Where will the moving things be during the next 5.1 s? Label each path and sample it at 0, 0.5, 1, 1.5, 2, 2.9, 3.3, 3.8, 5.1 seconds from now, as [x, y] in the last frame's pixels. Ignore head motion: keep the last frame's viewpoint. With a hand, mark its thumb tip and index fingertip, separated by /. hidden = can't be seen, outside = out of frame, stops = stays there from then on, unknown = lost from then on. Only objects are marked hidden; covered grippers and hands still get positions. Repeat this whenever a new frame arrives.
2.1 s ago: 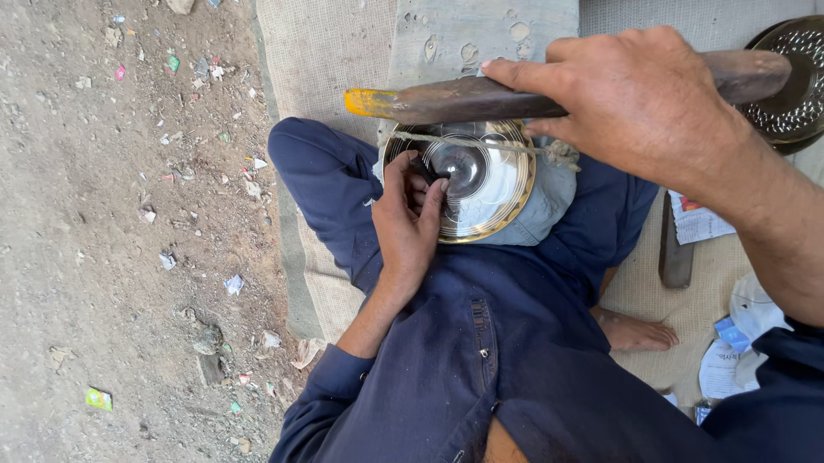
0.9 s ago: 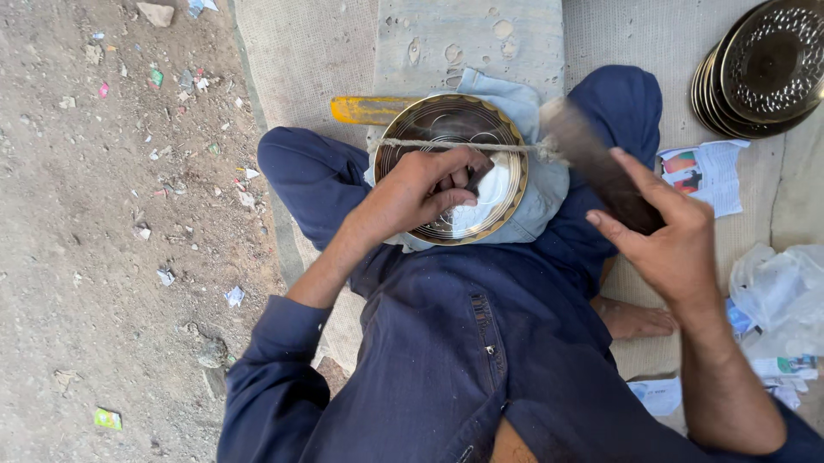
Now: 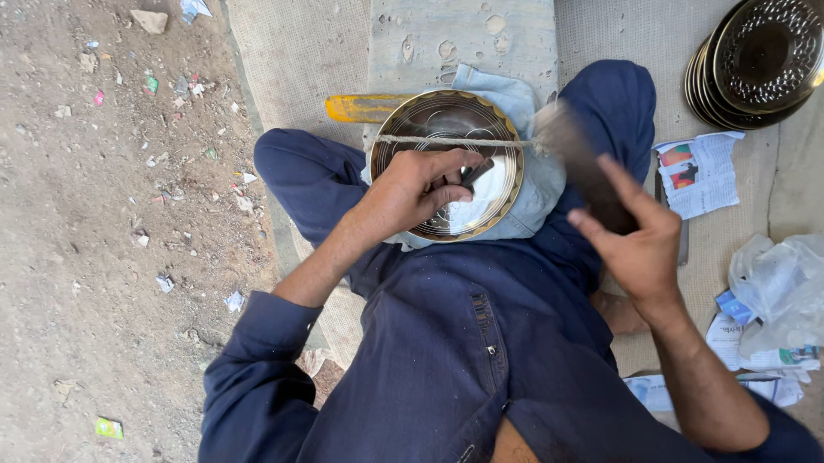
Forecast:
dark wooden striking stick: [605, 195] [582, 116] [540, 78] [592, 123] [629, 186] [618, 150] [663, 195] [715, 244] [622, 209]
small metal chisel: [474, 174] [438, 161] [413, 164] [439, 156] [476, 174] [315, 149] [351, 159] [349, 156] [439, 185]
left hand: [469, 199]/[482, 161] [450, 182]/[434, 149] [436, 172]/[406, 148] [454, 177]/[436, 139] [469, 195]/[485, 156] [319, 116]/[293, 96] [366, 141]/[347, 111] [364, 142]/[342, 117] [458, 209]/[465, 171]
right hand: [571, 215]/[603, 156] [546, 157]/[538, 67] [518, 127]/[493, 40] [564, 159]/[533, 91] [591, 205]/[634, 143] [585, 135]/[621, 119] [640, 153]/[639, 137] [703, 226]/[690, 209] [596, 206]/[630, 179]

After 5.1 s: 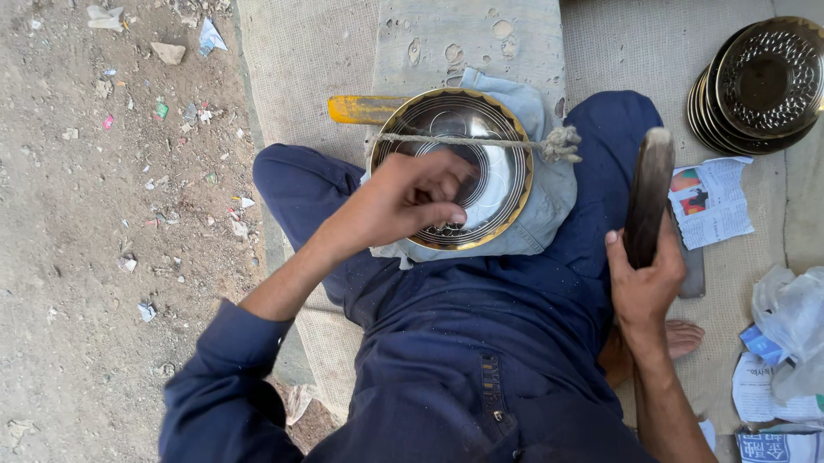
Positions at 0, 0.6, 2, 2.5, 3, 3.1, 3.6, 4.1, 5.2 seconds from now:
dark wooden striking stick: [642, 229] [606, 225] [619, 176] [608, 276] [651, 262] [658, 263] [640, 270] hidden [644, 247]
small metal chisel: [444, 190] [482, 191] [470, 183] [490, 215] [371, 134] [318, 138] [357, 157] [383, 206] [324, 193]
left hand: [464, 218]/[473, 176] [476, 221]/[497, 178] [470, 214]/[475, 173] [477, 239]/[509, 201] [383, 152]/[372, 115] [341, 157]/[327, 130] [374, 153]/[365, 168] [389, 194]/[378, 216] [334, 193]/[327, 185]
right hand: [613, 228]/[648, 199] [586, 248]/[604, 188] [591, 210]/[604, 133] [581, 295]/[605, 247] [630, 260]/[669, 236] [640, 253]/[673, 231] [506, 177]/[547, 107] [515, 96]/[539, 117] [649, 174]/[667, 160]

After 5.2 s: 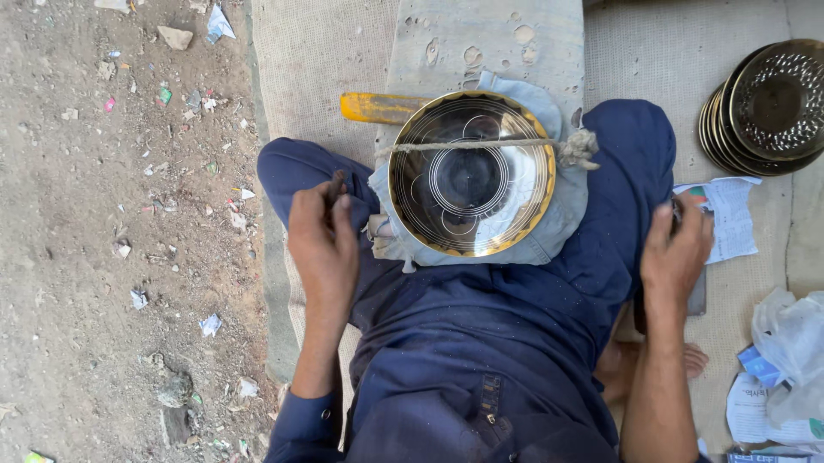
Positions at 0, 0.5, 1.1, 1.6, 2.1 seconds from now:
dark wooden striking stick: [654, 264] [672, 259] [648, 133] [607, 138] [591, 268]
small metal chisel: [335, 192] [382, 179] [402, 177] [430, 170] [480, 194]
left hand: [346, 193]/[339, 184] [403, 194]/[390, 172] [425, 191]/[405, 156] [441, 194]/[428, 147] [466, 218]/[502, 179]
right hand: [664, 191]/[682, 177] [657, 240]/[690, 233] [618, 158]/[646, 84] [576, 179]/[541, 114] [564, 281]/[593, 231]

